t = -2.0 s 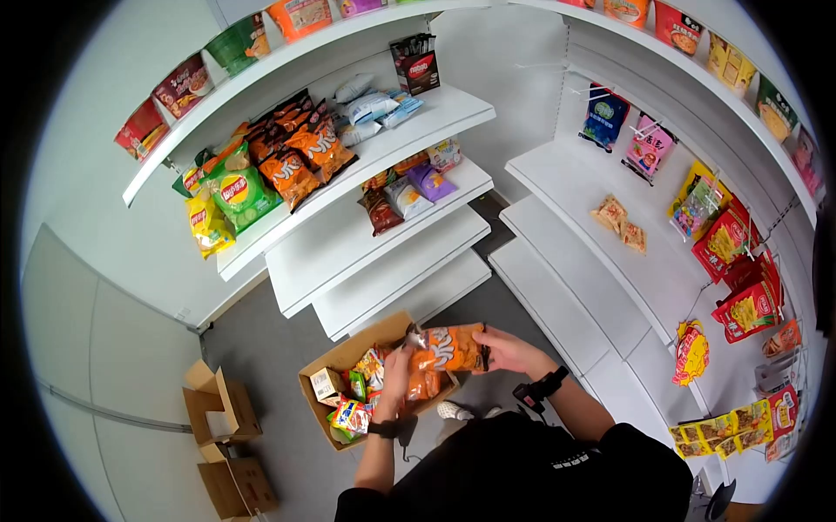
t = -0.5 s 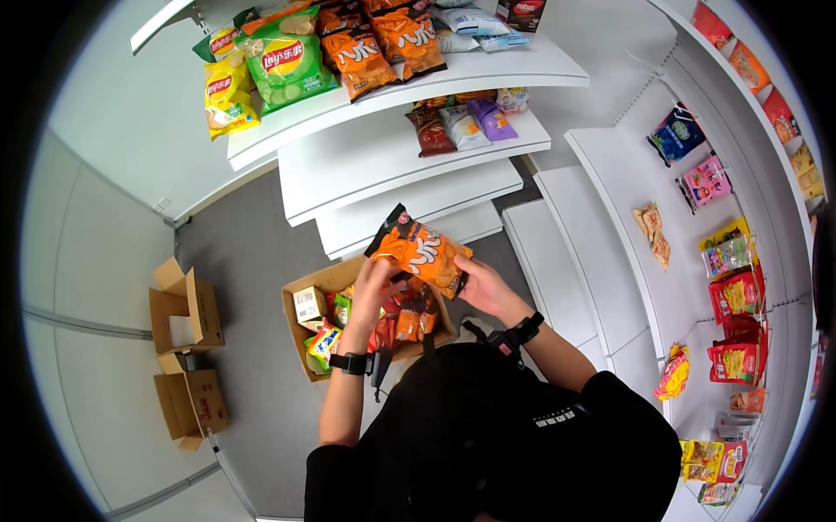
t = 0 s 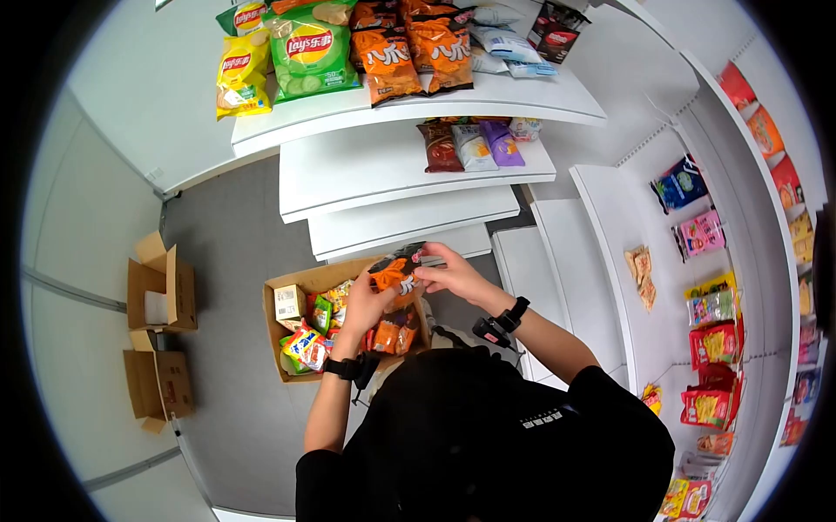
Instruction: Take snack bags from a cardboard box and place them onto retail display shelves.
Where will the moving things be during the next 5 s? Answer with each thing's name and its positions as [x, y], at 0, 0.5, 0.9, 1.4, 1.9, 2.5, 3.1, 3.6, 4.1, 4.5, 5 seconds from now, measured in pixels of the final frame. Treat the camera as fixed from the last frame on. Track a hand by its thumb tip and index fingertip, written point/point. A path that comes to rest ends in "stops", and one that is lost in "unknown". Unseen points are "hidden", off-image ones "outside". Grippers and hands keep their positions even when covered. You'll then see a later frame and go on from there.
orange snack bag: [396, 274] [375, 234] [390, 160] [402, 123] [398, 110] stops
orange snack bag: [405, 339] [405, 339] [405, 339] [405, 339] [405, 339] [405, 339] [405, 339] [405, 339] [408, 326] [416, 321] [457, 323]
left hand: [397, 285]/[390, 273] [368, 239]/[364, 230] [348, 293]/[337, 287] [358, 327]/[347, 326] [371, 334]/[363, 334] [329, 331]/[330, 322] [381, 361]/[383, 362] [418, 347]/[412, 340] [415, 330]/[413, 330] [400, 313]/[404, 312] [432, 320]/[440, 316]
right hand: [420, 270]/[419, 251] [396, 259]/[394, 255] [405, 175]/[407, 177] [407, 130]/[409, 128] [408, 117]/[405, 120] [454, 146]/[450, 149] [486, 306]/[477, 312] [541, 368]/[528, 373] [542, 387]/[528, 390] [522, 350]/[510, 354] [482, 331]/[483, 306]

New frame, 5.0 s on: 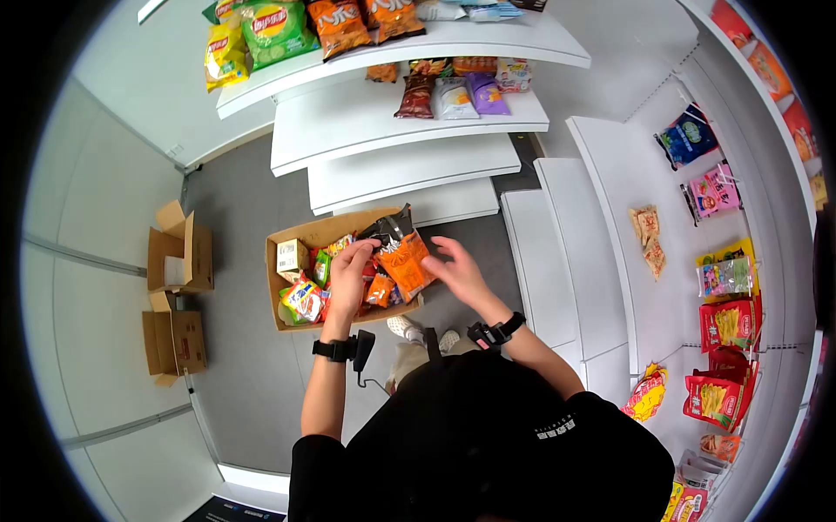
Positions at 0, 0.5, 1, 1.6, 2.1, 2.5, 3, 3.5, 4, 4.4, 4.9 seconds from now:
orange snack bag: [404, 254] [452, 226] [379, 212] [367, 112] hidden hidden hidden hidden [380, 80] stops
left hand: [368, 245]/[379, 243] [425, 232]/[431, 222] [390, 242]/[378, 214] [332, 231]/[315, 217] [316, 222]/[303, 225] [313, 217]/[302, 222] [312, 224]/[302, 227] [320, 218]/[314, 217] [332, 273]/[332, 270] [353, 325]/[355, 324] [378, 317]/[377, 320]
right hand: [427, 263]/[436, 241] [459, 235]/[441, 223] [398, 195]/[398, 196] [388, 88]/[391, 87] [406, 48]/[407, 50] [408, 43]/[409, 45] [421, 52]/[422, 53] [435, 89]/[433, 88] [450, 212]/[445, 211] [460, 302]/[453, 304] [467, 351]/[460, 354]

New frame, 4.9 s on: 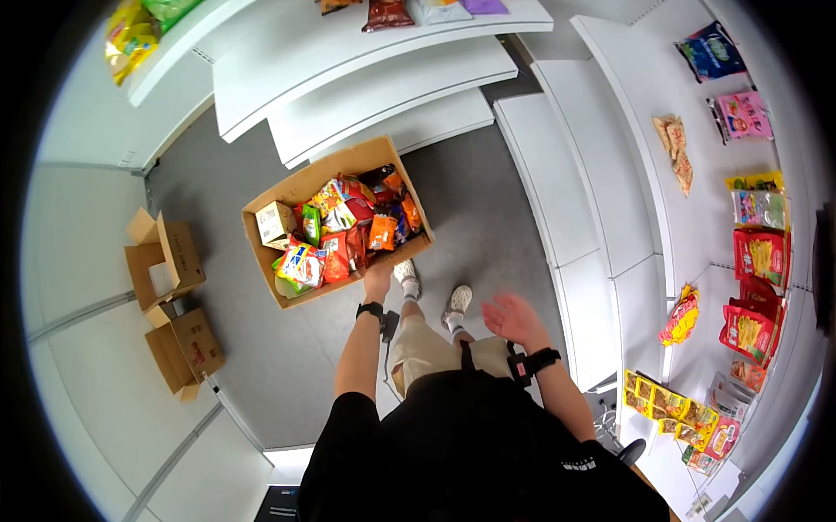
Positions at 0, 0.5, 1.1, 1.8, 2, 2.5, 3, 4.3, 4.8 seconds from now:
orange snack bag: [383, 232] [383, 233] [380, 228] [483, 284] [472, 297] [412, 233] [346, 149] hidden [345, 14]
left hand: [389, 268]/[388, 272] [385, 246]/[372, 248] [381, 243]/[379, 248] [453, 298]/[468, 308] [461, 315]/[474, 326] [398, 286]/[377, 238] [337, 196]/[323, 171] [295, 175]/[286, 176] [302, 191]/[294, 191]
right hand: [505, 296]/[496, 299] [487, 318]/[479, 322] [482, 296]/[471, 300] [530, 274]/[506, 253] [533, 277]/[506, 262] [443, 191]/[437, 191] [361, 119]/[365, 123] outside outside

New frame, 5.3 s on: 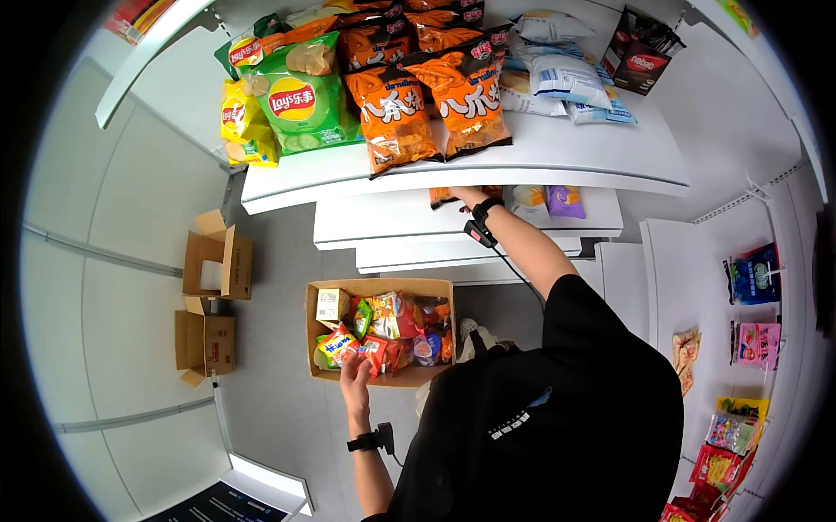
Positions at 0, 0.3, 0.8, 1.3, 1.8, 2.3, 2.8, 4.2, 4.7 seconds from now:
orange snack bag: [443, 196] [443, 192] [444, 184] [446, 177] stops
orange snack bag: [447, 347] [447, 347] [447, 347] [447, 347] [447, 347] [447, 347] [447, 347] [407, 347] [380, 394]
left hand: [365, 362]/[357, 353] [366, 359]/[359, 350] [364, 355]/[359, 347] [365, 355]/[362, 349] [370, 387]/[372, 387] [401, 378]/[400, 378] [440, 353]/[439, 344] [367, 343]/[373, 342] [353, 389]/[358, 391]
right hand: [443, 178]/[449, 177] [446, 179]/[452, 178] [449, 179]/[456, 178] [460, 186]/[469, 184] [484, 323]/[496, 318] [493, 398]/[490, 399] [507, 417]/[498, 419] [475, 384]/[470, 380] [388, 390]/[395, 376]

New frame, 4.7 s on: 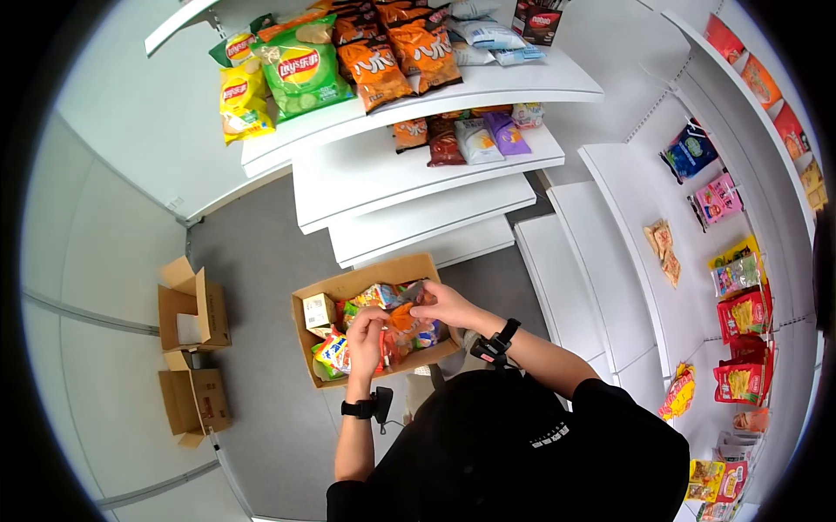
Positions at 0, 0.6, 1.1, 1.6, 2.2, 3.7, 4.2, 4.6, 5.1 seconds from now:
orange snack bag: [406, 322] [396, 165] [423, 145] [419, 148] [416, 149] hidden [415, 140] stops
red pouch with yellow and green print: [397, 341] [397, 341] [397, 341] [397, 341] [397, 341] [397, 341] [403, 331] [469, 365] [581, 446]
left hand: [378, 320]/[385, 318] [370, 292]/[371, 286] [379, 274]/[379, 269] [373, 279]/[373, 273] [363, 291]/[364, 287] [409, 357]/[404, 354] [404, 332]/[401, 338] [468, 375]/[471, 372] [581, 440]/[585, 443]
right hand: [414, 312]/[415, 301] [408, 157]/[412, 159] [436, 127]/[434, 131] [423, 129]/[427, 128] [418, 128]/[425, 125] [523, 321]/[514, 330] [566, 377]/[551, 379] [595, 421]/[583, 418] [609, 451]/[611, 437]

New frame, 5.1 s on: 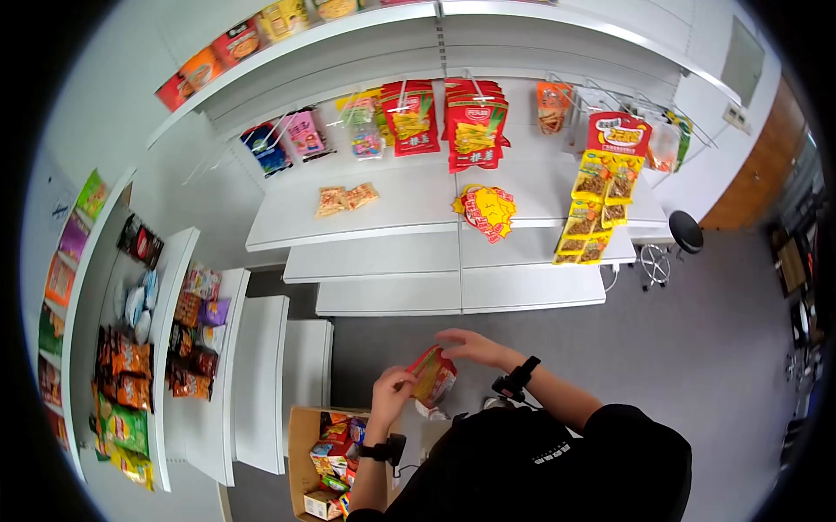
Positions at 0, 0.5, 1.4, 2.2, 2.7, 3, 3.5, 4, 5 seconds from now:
red pouch with yellow and green print: [431, 376] [405, 299] [405, 140] [401, 189] [391, 185] [395, 178] [403, 135] [402, 126] [407, 122]
left hand: [408, 382]/[412, 380] [379, 304]/[368, 275] [396, 134]/[398, 134] [404, 156]/[415, 150] [381, 174]/[381, 177] [386, 162]/[388, 162] [390, 121]/[394, 121] [391, 118]/[393, 120] [394, 152]/[384, 150]
right hand: [445, 350]/[438, 339] [418, 285]/[413, 286] [424, 124]/[418, 129] [406, 156]/[392, 162] [424, 160]/[415, 166] [411, 152]/[408, 156] [414, 108]/[412, 112] [414, 104]/[412, 107] [426, 141]/[442, 137]

